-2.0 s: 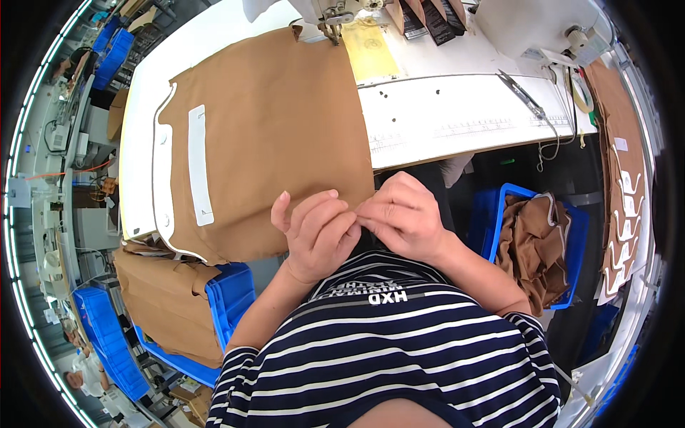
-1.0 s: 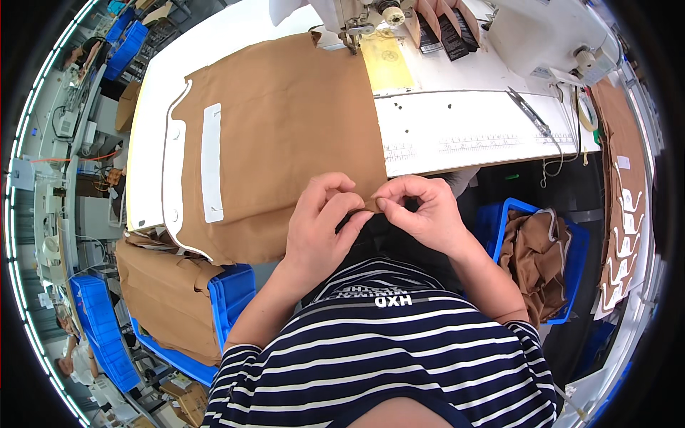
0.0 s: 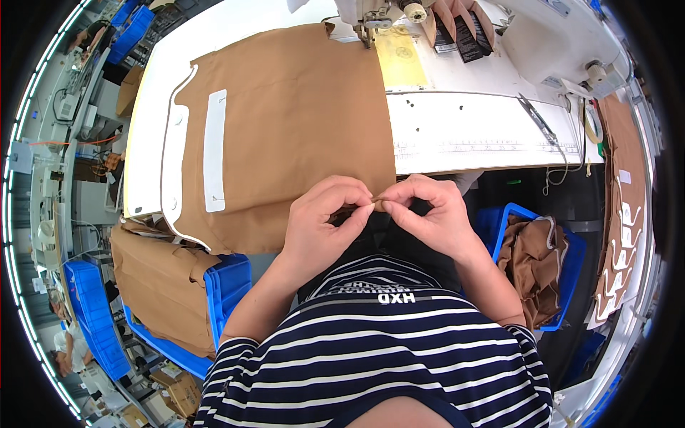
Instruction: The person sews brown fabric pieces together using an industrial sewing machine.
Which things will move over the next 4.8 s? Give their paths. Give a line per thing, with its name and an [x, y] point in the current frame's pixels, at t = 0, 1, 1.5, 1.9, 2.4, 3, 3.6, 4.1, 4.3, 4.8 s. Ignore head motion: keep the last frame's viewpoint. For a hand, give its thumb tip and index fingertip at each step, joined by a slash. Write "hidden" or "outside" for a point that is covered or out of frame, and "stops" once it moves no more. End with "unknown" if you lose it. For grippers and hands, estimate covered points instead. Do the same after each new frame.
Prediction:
brown fabric panel with white trim: [289, 136] [280, 143] [250, 139] [251, 136] [272, 132] [281, 122] [279, 115] [279, 104] [280, 99] [280, 92]
left hand: [366, 210]/[365, 206] [357, 213]/[350, 218] [339, 196]/[332, 200] [329, 186]/[306, 169] [353, 226]/[344, 184] [364, 205]/[378, 166] [373, 188]/[382, 152] [365, 173]/[388, 148] [362, 158]/[385, 137] [357, 129]/[378, 109]
right hand: [388, 206]/[384, 197] [377, 203]/[369, 189] [361, 192]/[353, 172] [355, 179]/[344, 172] [394, 226]/[388, 217] [389, 228]/[386, 222] [404, 161]/[402, 140] [396, 96]/[382, 72] stops

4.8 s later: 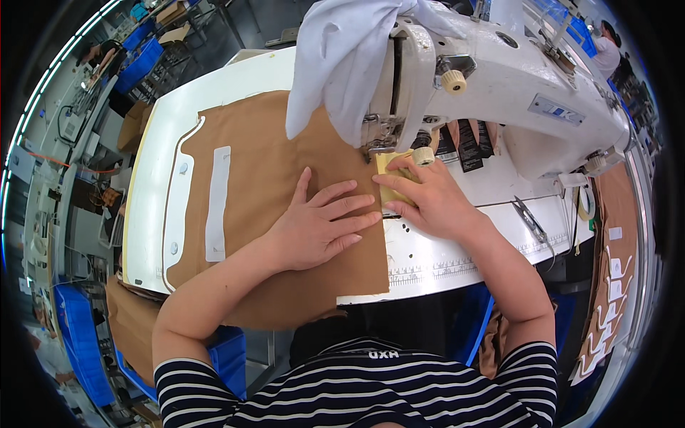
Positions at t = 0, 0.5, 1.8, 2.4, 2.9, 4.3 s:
brown fabric panel with white trim: [278, 198] [278, 181] [269, 164] [268, 155] [265, 143] [236, 207]
left hand: [352, 239]/[374, 219] [356, 209]/[372, 187] [359, 209]/[370, 182] [353, 194]/[363, 179] [354, 168]/[360, 158] [293, 232]/[282, 187]
right hand: [393, 205]/[379, 180] [392, 207]/[384, 180] [391, 204]/[386, 181] [387, 197]/[382, 179] [384, 189]/[381, 169] outside

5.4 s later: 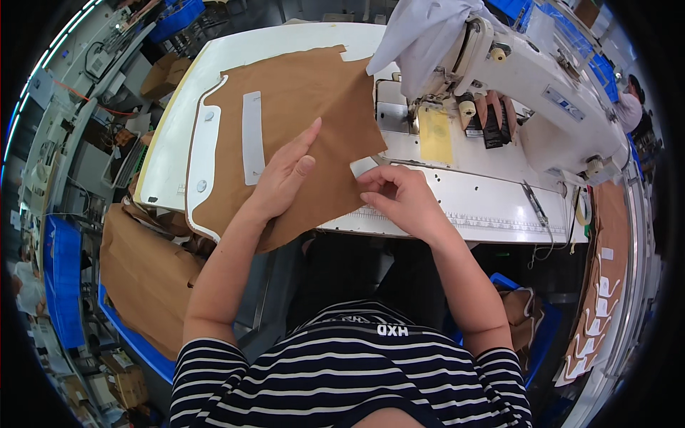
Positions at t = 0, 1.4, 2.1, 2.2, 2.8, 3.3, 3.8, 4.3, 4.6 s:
brown fabric panel with white trim: [291, 144] [301, 146] [302, 147] [301, 146] [303, 148] [303, 149] [306, 154] stops
left hand: [313, 158]/[316, 122] [371, 214]/[367, 205] [370, 213]/[365, 205] [370, 212]/[364, 205] [348, 209]/[366, 198] [350, 198]/[355, 193] [360, 200]/[370, 178] [366, 203]/[375, 183] [358, 193]/[366, 187]
right hand: [366, 197]/[362, 183] [385, 217]/[384, 197] [385, 219]/[383, 214] [386, 218]/[384, 213] [380, 222]/[384, 218] [369, 224]/[369, 211] [369, 223]/[365, 194] [377, 230]/[373, 195] [377, 235]/[376, 200]

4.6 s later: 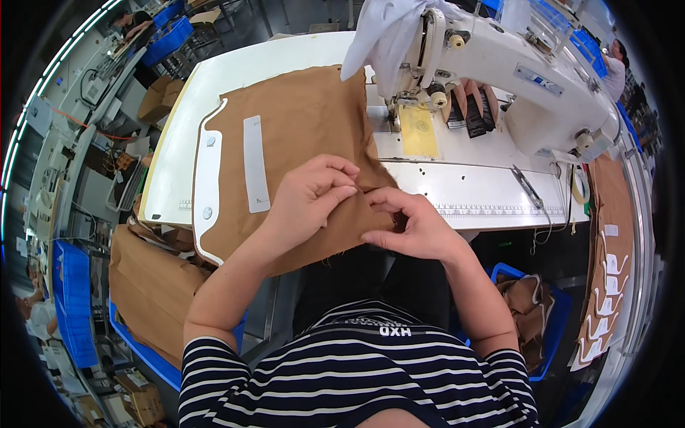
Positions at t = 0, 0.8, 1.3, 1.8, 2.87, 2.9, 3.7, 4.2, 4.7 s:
brown fabric panel with white trim: [295, 163] [296, 169] [273, 156] [158, 38] [285, 148] [284, 148] [286, 153] stops
left hand: [346, 193]/[353, 187] [273, 141]/[276, 140] [218, 97]/[223, 99] [116, 74]/[120, 61] [373, 205]/[379, 198] [373, 203]/[379, 197] [378, 192]/[384, 186] [378, 189]/[387, 180] [384, 186]/[390, 176]
right hand: [368, 232]/[364, 199] [374, 179]/[387, 171] [331, 148]/[350, 154] outside [404, 141]/[397, 133] [404, 141]/[396, 132] [408, 170]/[406, 159] [403, 162]/[396, 155] [408, 159]/[399, 151]

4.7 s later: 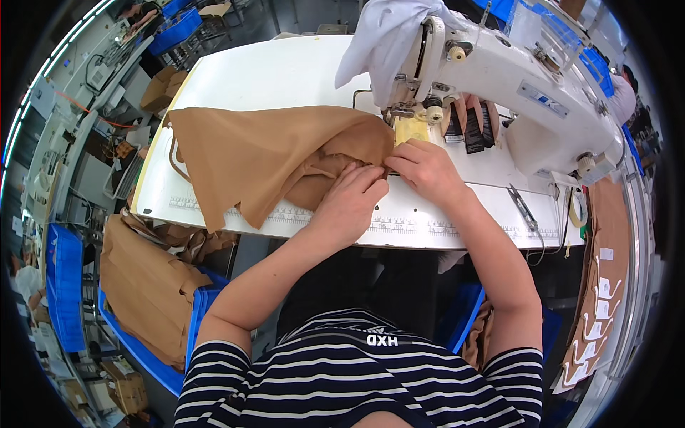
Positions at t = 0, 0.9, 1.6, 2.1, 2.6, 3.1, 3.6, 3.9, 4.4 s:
left hand: [373, 197]/[379, 187] [375, 189]/[384, 167] [377, 190]/[384, 166] [376, 153]/[378, 146] [375, 161]/[383, 141] [389, 165]/[389, 139] [387, 160]/[390, 137] [376, 192]/[384, 173] [382, 203]/[388, 170]
right hand: [399, 171]/[390, 163] [407, 178]/[399, 173] [406, 177]/[396, 169] [399, 182]/[387, 169] [400, 184]/[387, 168] [404, 185]/[394, 169] [405, 182]/[394, 167] [407, 182]/[393, 168] [394, 165]/[390, 145]

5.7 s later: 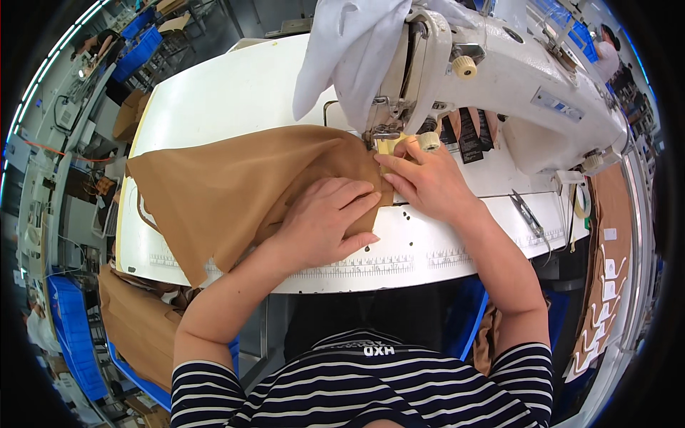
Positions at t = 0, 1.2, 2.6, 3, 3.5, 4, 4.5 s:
left hand: [370, 239]/[374, 196] [375, 228]/[378, 189] [379, 223]/[378, 183] [372, 212]/[371, 180] [354, 213]/[364, 199] [361, 197]/[367, 186] [361, 200]/[370, 178]
right hand: [390, 178]/[379, 158] [433, 125]/[434, 119] [389, 178]/[385, 167] [393, 183]/[389, 176] [392, 196]/[389, 187] [379, 209]/[381, 205] [377, 212]/[385, 210]

